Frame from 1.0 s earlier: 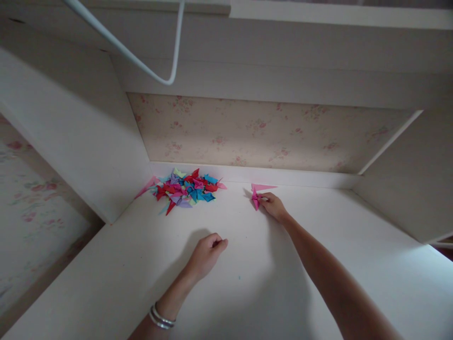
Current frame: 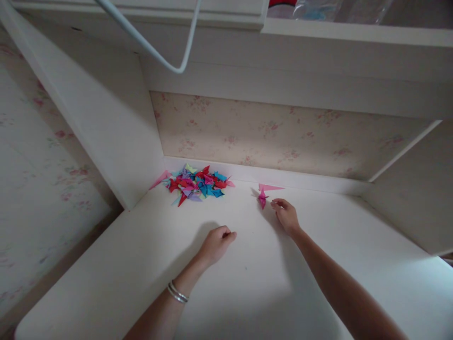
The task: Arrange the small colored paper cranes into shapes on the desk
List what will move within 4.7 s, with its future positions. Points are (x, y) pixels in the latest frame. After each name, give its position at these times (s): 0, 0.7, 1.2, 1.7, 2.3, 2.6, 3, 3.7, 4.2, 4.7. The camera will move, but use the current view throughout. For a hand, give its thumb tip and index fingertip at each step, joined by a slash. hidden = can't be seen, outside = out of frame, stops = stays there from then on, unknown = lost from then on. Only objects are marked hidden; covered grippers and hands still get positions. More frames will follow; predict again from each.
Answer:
lavender paper crane: (194, 196) (194, 196) (193, 196) (221, 221) (230, 228) (231, 228) (231, 228) (232, 230) (251, 228) (269, 212)
left hand: (236, 233)/(230, 243) (216, 221)/(218, 229) (209, 215)/(210, 225) (216, 217)/(218, 217) (229, 228)/(229, 229) (229, 228)/(228, 228) (231, 229)/(229, 228) (231, 230)/(229, 229) (250, 227)/(250, 227) (268, 211)/(270, 212)

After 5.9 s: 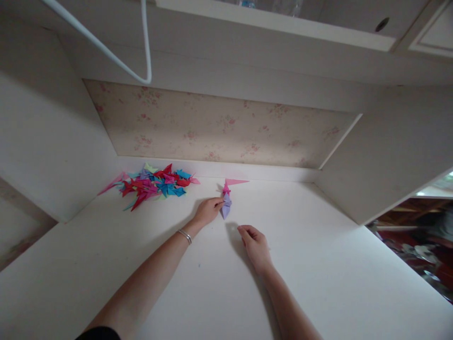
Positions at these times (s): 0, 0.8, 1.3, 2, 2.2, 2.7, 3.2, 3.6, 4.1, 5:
left hand: (224, 203)/(228, 201) (224, 203)/(227, 202) (223, 203)/(226, 200) (219, 203)/(224, 201) (223, 203)/(224, 201) (221, 202)/(223, 201) (211, 209)/(213, 206) (167, 244)/(151, 251) (166, 243)/(152, 248) (167, 244)/(153, 247)
right hand: (240, 227)/(236, 233) (240, 227)/(236, 233) (239, 227)/(236, 233) (240, 227)/(236, 233) (239, 227)/(236, 233) (239, 227)/(236, 233) (241, 227)/(238, 233) (236, 231)/(234, 236) (175, 191)/(174, 191) (187, 182)/(187, 183)

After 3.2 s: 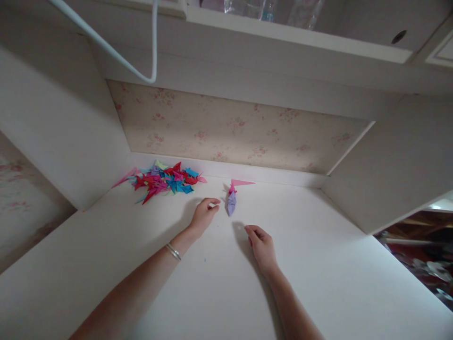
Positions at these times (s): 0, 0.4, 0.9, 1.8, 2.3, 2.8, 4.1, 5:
magenta paper crane: hidden hidden hidden (188, 179) (230, 219) (230, 221) stops
left hand: (218, 208)/(220, 204) (177, 237)/(161, 242) (175, 237)/(162, 240) (176, 237)/(163, 239) (177, 235)/(162, 238) (178, 234)/(162, 238) (179, 231)/(167, 235) (183, 189)/(183, 188)
right hand: (247, 227)/(243, 232) (241, 230)/(239, 235) (185, 188)/(184, 188) (197, 180)/(196, 181) (241, 220)/(238, 222) (240, 223)/(237, 224) (245, 222)/(241, 220) (249, 221)/(246, 220)

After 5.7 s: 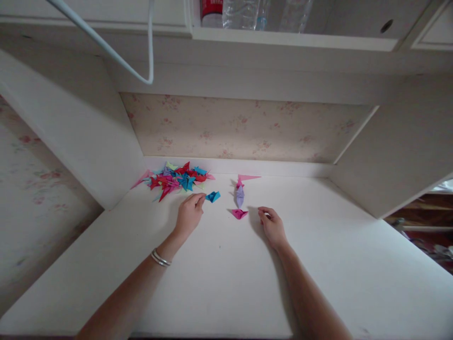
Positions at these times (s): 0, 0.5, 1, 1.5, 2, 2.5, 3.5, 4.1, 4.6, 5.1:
blue paper crane: (213, 196) (236, 222) (238, 225) (237, 224) stops
left hand: (203, 199)/(207, 197) (224, 219)/(225, 216) (226, 222)/(229, 222) (226, 222)/(228, 223) (232, 219)/(236, 221) (233, 219)/(236, 220) (232, 216)/(234, 216) (232, 217)/(235, 216) (220, 214)/(221, 214) (210, 221)/(210, 228)
right hand: (259, 210)/(258, 209) (258, 212)/(256, 210) (247, 224)/(245, 228) (248, 224)/(244, 226) (252, 222)/(247, 224) (250, 221)/(246, 223) (250, 220)/(247, 222) (250, 222)/(246, 222) (255, 219)/(251, 220) (237, 189)/(236, 191)

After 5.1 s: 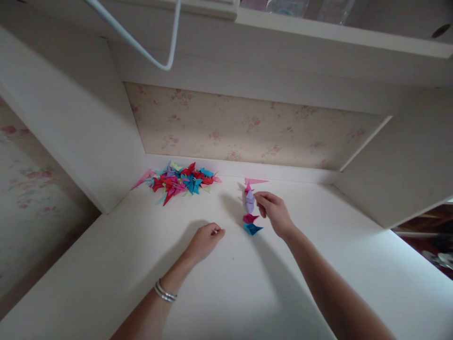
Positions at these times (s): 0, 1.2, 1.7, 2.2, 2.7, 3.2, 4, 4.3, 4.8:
red paper crane: (207, 180) (207, 181) (223, 200) (235, 231) (233, 228) (236, 230) (236, 232) (239, 235) (255, 241)
left hand: (225, 231)/(223, 238) (221, 226)/(222, 232) (219, 220)/(218, 225) (229, 229)/(228, 229) (226, 227)/(228, 227) (227, 228)/(229, 228) (229, 229)/(231, 230) (230, 232)/(233, 233) (231, 234)/(232, 236)
right hand: (256, 196)/(253, 198) (208, 173)/(209, 172) (233, 198)/(230, 194) (245, 230)/(243, 229) (247, 231)/(244, 231) (249, 229)/(246, 230) (249, 229)/(245, 231) (251, 230)/(247, 232) (267, 237)/(262, 239)

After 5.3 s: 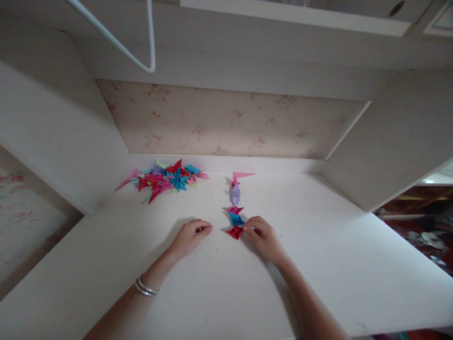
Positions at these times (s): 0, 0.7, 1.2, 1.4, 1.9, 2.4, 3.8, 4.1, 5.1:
left hand: (211, 227)/(214, 229) (212, 228)/(214, 230) (222, 236)/(228, 227) (225, 235)/(232, 228) (227, 234)/(232, 233) (230, 230)/(234, 231) (230, 230)/(231, 232) stops
right hand: (246, 227)/(242, 228) (244, 230)/(243, 233) (247, 225)/(245, 221) (246, 226)/(242, 224) (247, 221)/(242, 221) (250, 219)/(245, 219) stops

